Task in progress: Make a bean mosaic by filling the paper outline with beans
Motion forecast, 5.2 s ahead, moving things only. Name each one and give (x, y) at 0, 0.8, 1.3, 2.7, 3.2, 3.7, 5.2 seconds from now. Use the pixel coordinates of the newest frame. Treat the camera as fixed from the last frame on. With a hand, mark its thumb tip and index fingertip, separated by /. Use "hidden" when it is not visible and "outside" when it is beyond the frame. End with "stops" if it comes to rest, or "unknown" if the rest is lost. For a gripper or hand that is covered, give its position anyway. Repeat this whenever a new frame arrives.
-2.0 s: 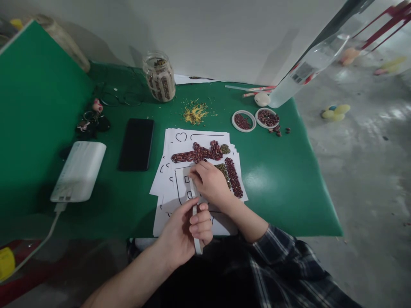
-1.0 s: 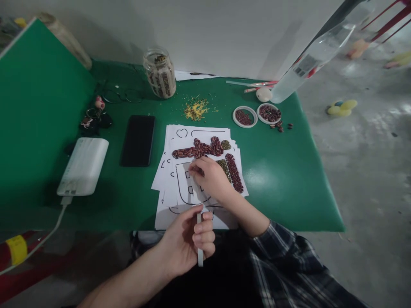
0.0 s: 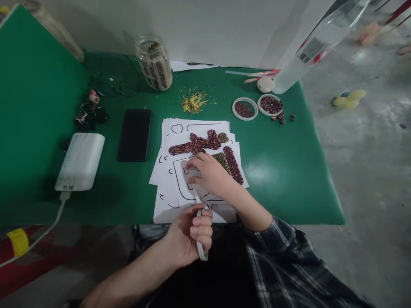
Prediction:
white tape roll: (201, 236) (201, 235) (205, 236) (209, 240) (199, 224) (224, 251) (191, 253)
left hand: (208, 208)/(200, 213) (206, 207)/(201, 212) (208, 205)/(208, 215) (218, 214)/(221, 224) (221, 214)/(224, 227) (255, 270)/(249, 296) (197, 217)/(200, 239)
right hand: (190, 179)/(187, 170) (194, 194)/(181, 173) (198, 190)/(185, 180) (201, 198)/(200, 196) (201, 201)/(199, 200) (197, 201)/(201, 196) (194, 193)/(194, 197)

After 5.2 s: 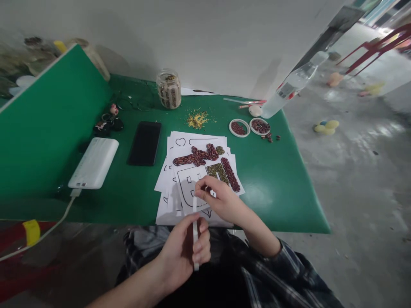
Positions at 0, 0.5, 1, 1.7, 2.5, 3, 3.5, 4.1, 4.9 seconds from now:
white tape roll: (195, 244) (192, 228) (191, 224) (191, 226) (193, 228) (195, 227) (201, 229) (199, 233) (193, 221)
left hand: (200, 214)/(203, 231) (194, 202)/(193, 210) (193, 200)/(191, 206) (192, 202)/(191, 207) (194, 203)/(193, 210) (194, 202)/(195, 209) (200, 207)/(204, 216) (204, 207)/(205, 220) (210, 211)/(211, 221)
right hand: (198, 191)/(199, 194) (186, 176)/(185, 179) (184, 175)/(183, 179) (184, 175)/(184, 179) (182, 176)/(182, 176) (182, 189)/(184, 183) (186, 200)/(186, 188) (189, 198)/(190, 197) (194, 197)/(192, 199)

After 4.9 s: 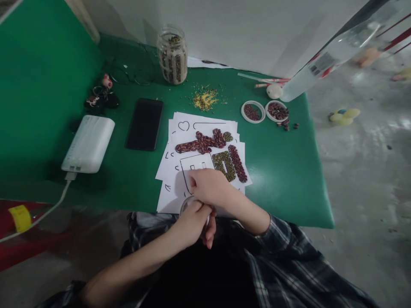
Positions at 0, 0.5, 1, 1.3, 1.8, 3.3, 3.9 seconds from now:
white tape roll: (195, 213) (186, 208) (219, 239) (203, 242) (200, 239) (199, 221) (199, 217)
left hand: (214, 203)/(215, 214) (216, 216)/(206, 229) (240, 266)/(229, 275) (227, 263)/(221, 284) (223, 257)/(218, 277) (204, 191)/(206, 207) (202, 188)/(204, 199)
right hand: (197, 187)/(195, 188) (195, 187)/(192, 186) (196, 190)/(195, 190) (203, 191)/(199, 193) (207, 223)/(205, 217) (193, 170)/(191, 174) (190, 164)/(187, 168)

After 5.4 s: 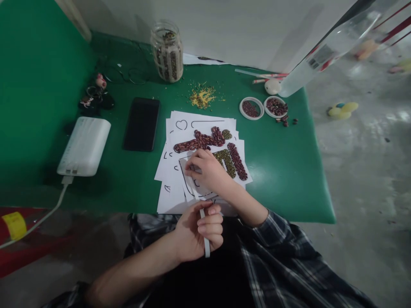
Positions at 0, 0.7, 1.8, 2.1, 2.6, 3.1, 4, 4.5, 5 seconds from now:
white tape roll: (205, 233) (205, 232) (203, 242) (207, 237) (206, 229) (202, 216) (207, 247) (184, 240) (189, 243)
left hand: (214, 204)/(206, 212) (214, 205)/(206, 211) (214, 212)/(218, 236) (219, 219)/(217, 236) (223, 216)/(220, 229) (239, 233)/(237, 236) (235, 267)/(223, 278) (217, 251)/(202, 264) (217, 260)/(204, 286)
right hand: (187, 172)/(187, 170) (190, 190)/(187, 174) (197, 192)/(196, 194) (199, 193)/(198, 194) (199, 195)/(194, 191) (199, 197)/(195, 191) (197, 207)/(199, 201) (197, 210)/(186, 205) (192, 231)/(190, 225)

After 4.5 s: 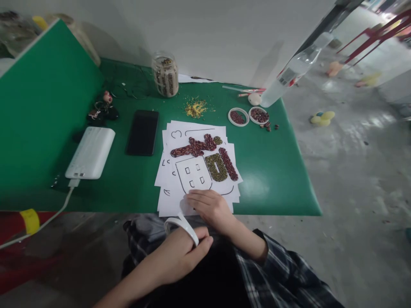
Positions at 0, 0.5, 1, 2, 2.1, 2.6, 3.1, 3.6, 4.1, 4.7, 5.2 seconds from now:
white tape roll: (184, 231) (188, 233) (193, 224) (196, 227) (196, 227) (196, 216) (194, 209) stops
left hand: (213, 238)/(200, 252) (213, 245)/(202, 269) (215, 230)/(208, 254) (221, 235)/(211, 257) (220, 237)/(211, 257) (205, 193)/(202, 207) (200, 186)/(194, 192) stops
right hand: (195, 206)/(184, 202) (190, 219)/(189, 215) (198, 208)/(193, 204) (200, 209)/(202, 207) (199, 208)/(202, 208) (193, 174)/(193, 177) (189, 170)/(189, 173) (189, 171)/(189, 173) (189, 170)/(189, 172) (190, 167)/(189, 168) (188, 176)/(189, 175)

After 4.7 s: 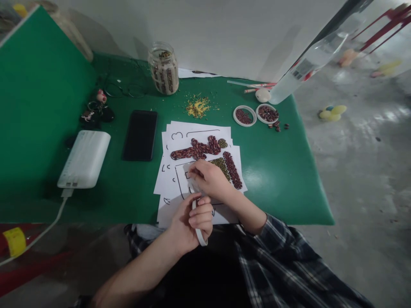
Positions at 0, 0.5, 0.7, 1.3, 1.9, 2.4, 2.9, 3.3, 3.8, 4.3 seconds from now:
white tape roll: (198, 224) (199, 224) (200, 223) (201, 215) (223, 234) (196, 231) (195, 230) (194, 218) stops
left hand: (205, 196)/(196, 204) (205, 196)/(196, 204) (205, 195)/(197, 204) (211, 193)/(209, 199) (258, 250)/(252, 272) (218, 243)/(211, 267) (199, 201)/(202, 218) (196, 192)/(192, 198) (195, 190)/(190, 196) (192, 192)/(193, 199)
right hand: (192, 174)/(190, 175) (190, 184)/(190, 182) (193, 182)/(192, 184) (195, 183)/(188, 187) (192, 184)/(192, 182) (205, 218)/(203, 214) (196, 184)/(197, 186) (189, 179)/(190, 181) (189, 178)/(190, 180) (189, 178)/(190, 174)

